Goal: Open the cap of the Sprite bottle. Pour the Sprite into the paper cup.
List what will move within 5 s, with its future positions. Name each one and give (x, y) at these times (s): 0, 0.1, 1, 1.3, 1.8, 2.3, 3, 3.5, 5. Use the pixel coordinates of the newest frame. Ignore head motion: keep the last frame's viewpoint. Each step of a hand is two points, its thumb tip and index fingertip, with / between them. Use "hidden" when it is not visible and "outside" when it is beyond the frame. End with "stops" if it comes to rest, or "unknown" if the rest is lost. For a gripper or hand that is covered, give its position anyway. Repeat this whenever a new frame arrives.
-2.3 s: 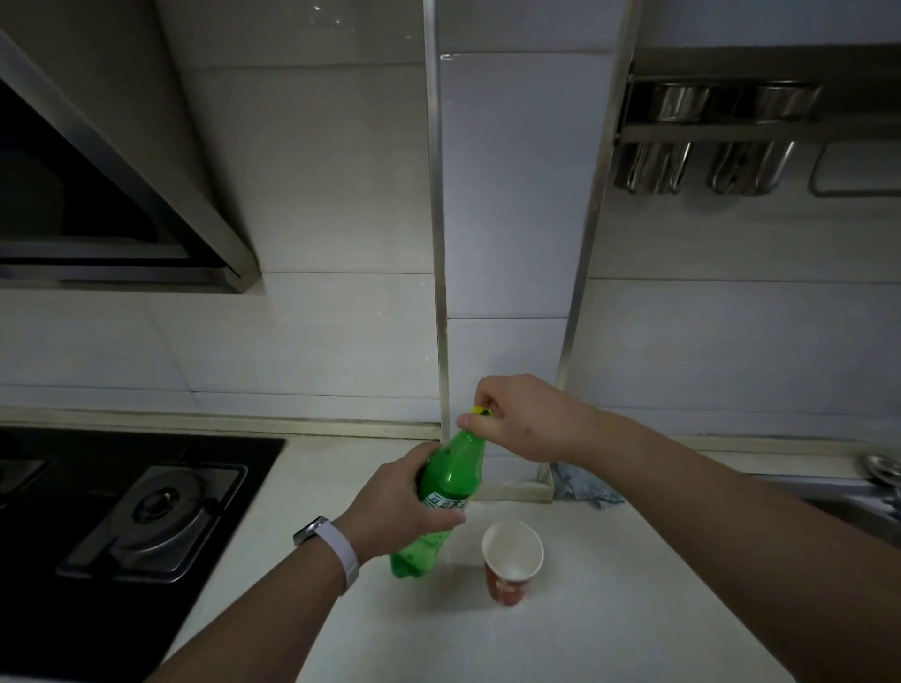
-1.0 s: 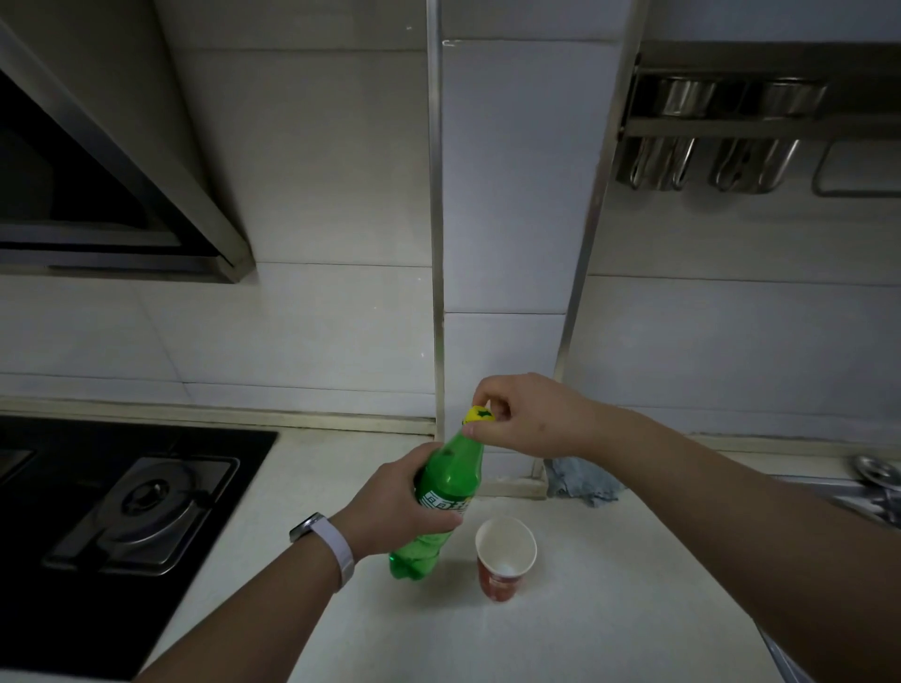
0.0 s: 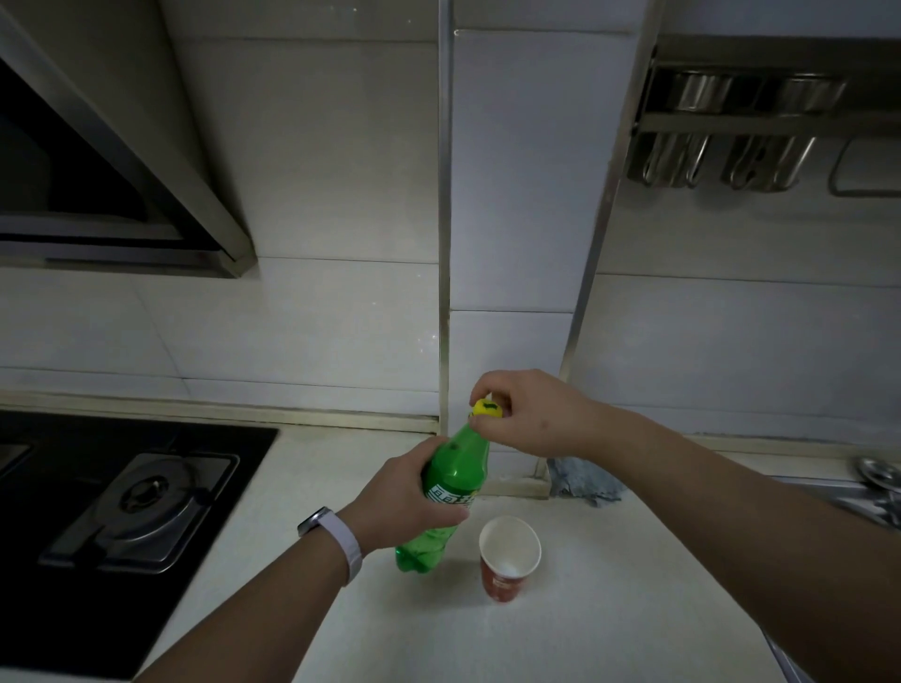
green Sprite bottle: (446, 494) (445, 494) (432, 501) (422, 503) (426, 516) (443, 548) (444, 593) (441, 595) (432, 603)
yellow bottle cap: (487, 408) (485, 411) (475, 413) (468, 411) (497, 433) (544, 485) (560, 509) (553, 516) (569, 505)
left hand: (473, 515)/(465, 446) (471, 515)/(464, 446) (458, 524)/(454, 455) (446, 529)/(442, 456) (447, 543)/(447, 472) (465, 574)/(457, 504) (466, 619)/(457, 557) (462, 609)/(455, 547) (454, 620)/(442, 555)
right hand: (469, 417)/(471, 406) (479, 426)/(464, 396) (446, 421)/(464, 415) (449, 421)/(454, 408) (479, 439)/(493, 433) (529, 496)/(535, 481) (548, 516)/(553, 504) (542, 523)/(545, 512) (560, 511)/(561, 503)

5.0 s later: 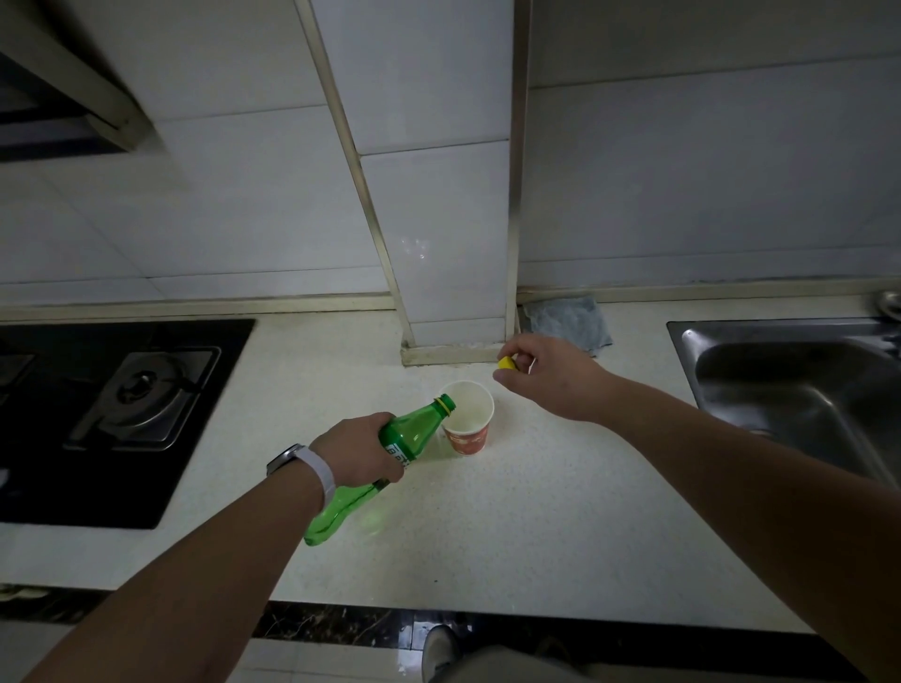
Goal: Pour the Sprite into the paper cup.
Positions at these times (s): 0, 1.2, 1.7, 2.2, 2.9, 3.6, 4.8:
green Sprite bottle: (383, 459) (380, 459) (378, 453) (378, 450) (375, 451) (376, 450) (390, 412)
left hand: (401, 472)/(396, 419) (399, 471)/(391, 420) (399, 464)/(392, 411) (399, 462)/(391, 407) (396, 462)/(389, 407) (399, 461)/(392, 409) (416, 429)/(406, 366)

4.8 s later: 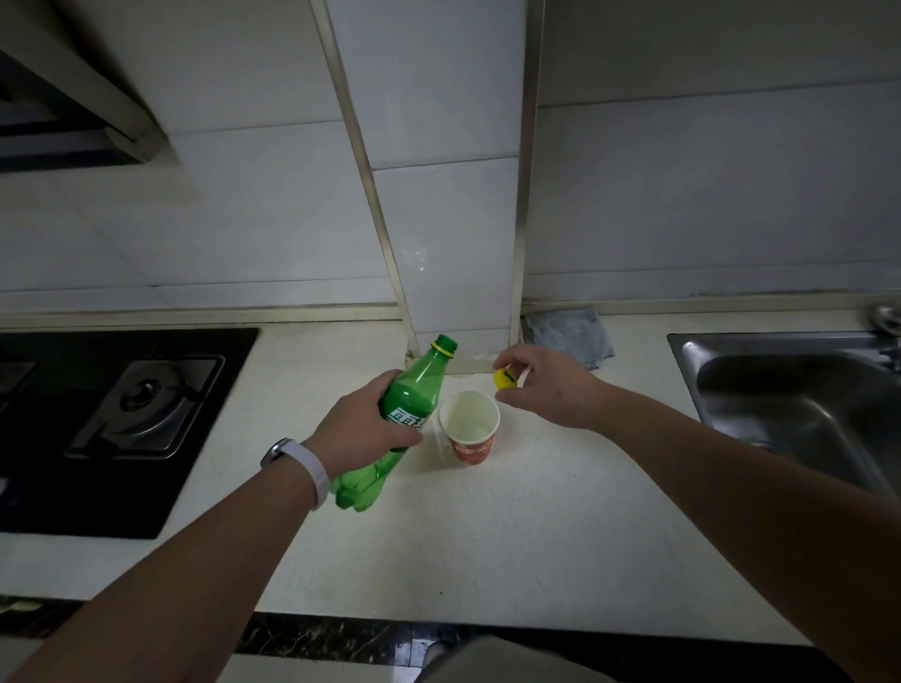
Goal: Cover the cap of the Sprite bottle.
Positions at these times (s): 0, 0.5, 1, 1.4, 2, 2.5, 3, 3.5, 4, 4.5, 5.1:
green Sprite bottle: (398, 421) (397, 406) (371, 394) (353, 400) (325, 410) (313, 423) (312, 425) (336, 437) (377, 441) (409, 446) (439, 449)
yellow bottle cap: (504, 377) (457, 322) (400, 317) (378, 320) (354, 340) (340, 352) (349, 355) (370, 358) (415, 361) (449, 369) (486, 377)
left hand: (425, 439)/(414, 375) (419, 427)/(406, 356) (395, 414)/(382, 341) (377, 422)/(368, 346) (349, 436)/(347, 363) (334, 449)/(337, 371) (333, 450)/(336, 373) (356, 462)/(360, 388) (403, 464)/(395, 391) (439, 461)/(409, 389) (466, 462)/(436, 396)
right hand: (493, 394)/(492, 369) (447, 336)/(445, 312) (399, 331)/(377, 306) (347, 329)/(402, 325) (346, 349)/(361, 339) (333, 364)/(340, 351) (347, 366)/(339, 351) (349, 365)/(397, 362) (412, 368)/(400, 350) (439, 364)/(475, 364) (470, 349)/(516, 375)

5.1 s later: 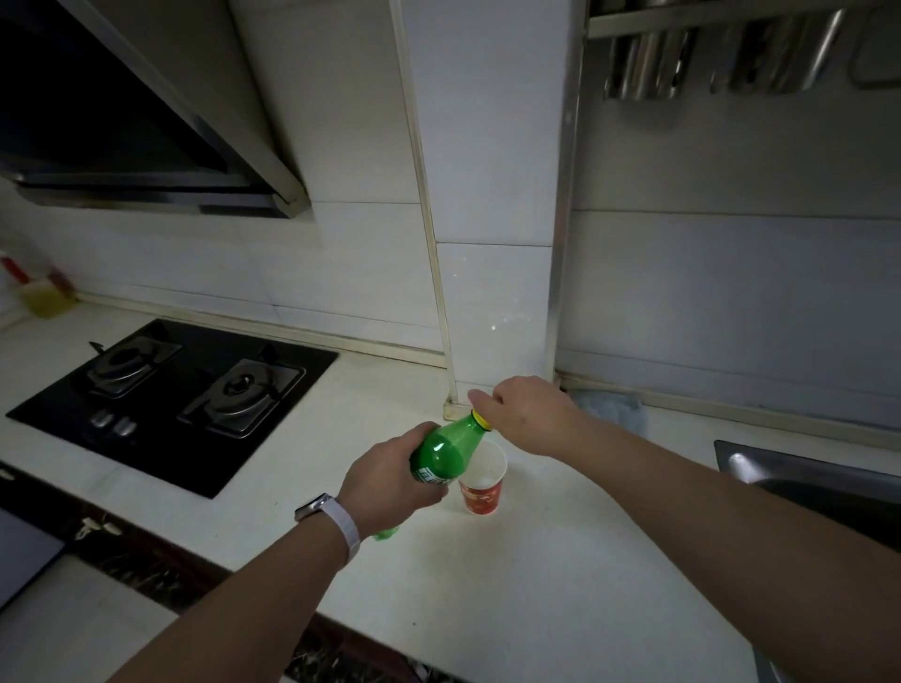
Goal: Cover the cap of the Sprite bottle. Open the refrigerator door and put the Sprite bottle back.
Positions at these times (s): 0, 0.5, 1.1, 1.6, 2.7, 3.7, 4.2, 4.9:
green Sprite bottle: (429, 470) (351, 476) outside outside outside outside outside outside
yellow bottle cap: (481, 418) (349, 385) outside outside outside outside outside outside
left hand: (449, 488)/(439, 426) (377, 488)/(353, 430) (20, 545)/outside outside outside outside outside outside
right hand: (471, 390)/(509, 424) (416, 413)/(413, 390) (127, 516)/(109, 461) outside outside outside outside outside

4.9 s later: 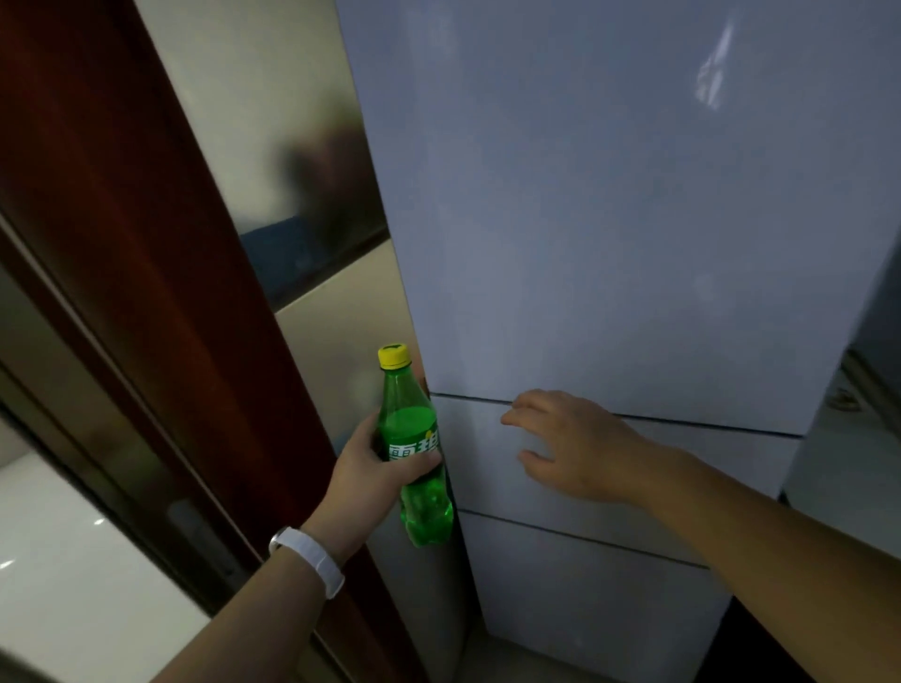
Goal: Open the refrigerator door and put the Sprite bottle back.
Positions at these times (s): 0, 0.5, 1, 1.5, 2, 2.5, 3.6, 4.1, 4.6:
green Sprite bottle: (414, 449) (394, 413) (375, 386) (370, 375) (351, 381) (306, 384) (246, 535) outside outside
yellow bottle cap: (393, 355) (370, 337) (359, 310) (350, 304) (324, 304) (276, 287) (242, 385) (268, 486) (401, 609)
white refrigerator door: (626, 197) (626, 197) (626, 197) (486, 125) (488, 132) (484, 164) (549, 183) (669, 222) outside
left hand: (436, 459)/(415, 414) (417, 422)/(387, 380) (401, 389)/(367, 351) (397, 377)/(361, 345) (378, 386)/(346, 350) (333, 392)/(307, 350) (251, 581)/(280, 477) outside/(311, 629) outside
right hand: (519, 450)/(502, 414) (440, 345)/(426, 329) (404, 300)/(395, 285) (405, 297)/(401, 280) (398, 315)/(399, 304) (385, 359)/(376, 337) (425, 562)/(403, 498) outside outside

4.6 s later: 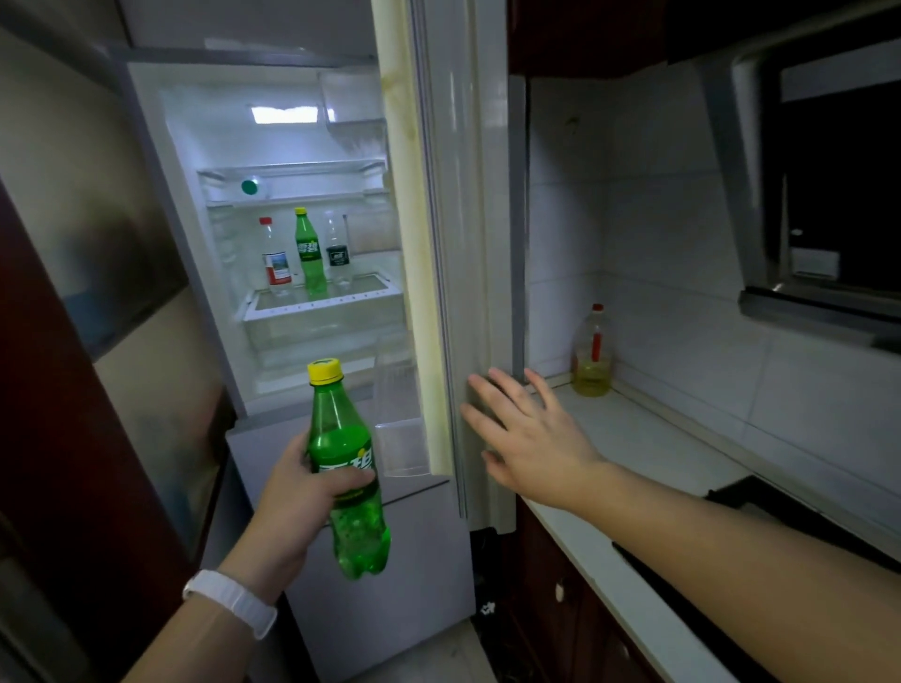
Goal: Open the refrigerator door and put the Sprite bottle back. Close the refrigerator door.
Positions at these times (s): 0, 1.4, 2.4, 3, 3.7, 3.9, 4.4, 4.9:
green Sprite bottle: (346, 472) (326, 382) (284, 278) (312, 249) (331, 246) stops
yellow bottle cap: (324, 370) (313, 310) (272, 222) (303, 204) (324, 207) stops
white refrigerator door: (450, 253) (520, 269) (471, 225) stops
left hand: (368, 482)/(356, 439) (341, 385)/(331, 358) (299, 276)/(284, 263) (326, 248)/(309, 233) (344, 244)/(330, 233) (345, 245)/(329, 232) (331, 252)/(320, 243) (318, 274)/(311, 260)
right hand: (491, 451)/(472, 402) (390, 370)/(395, 342) (334, 298)/(336, 281) (343, 289)/(346, 277) (356, 289)/(359, 275) (357, 289)/(359, 276) (348, 288)/(351, 277) (346, 296)/(350, 283)

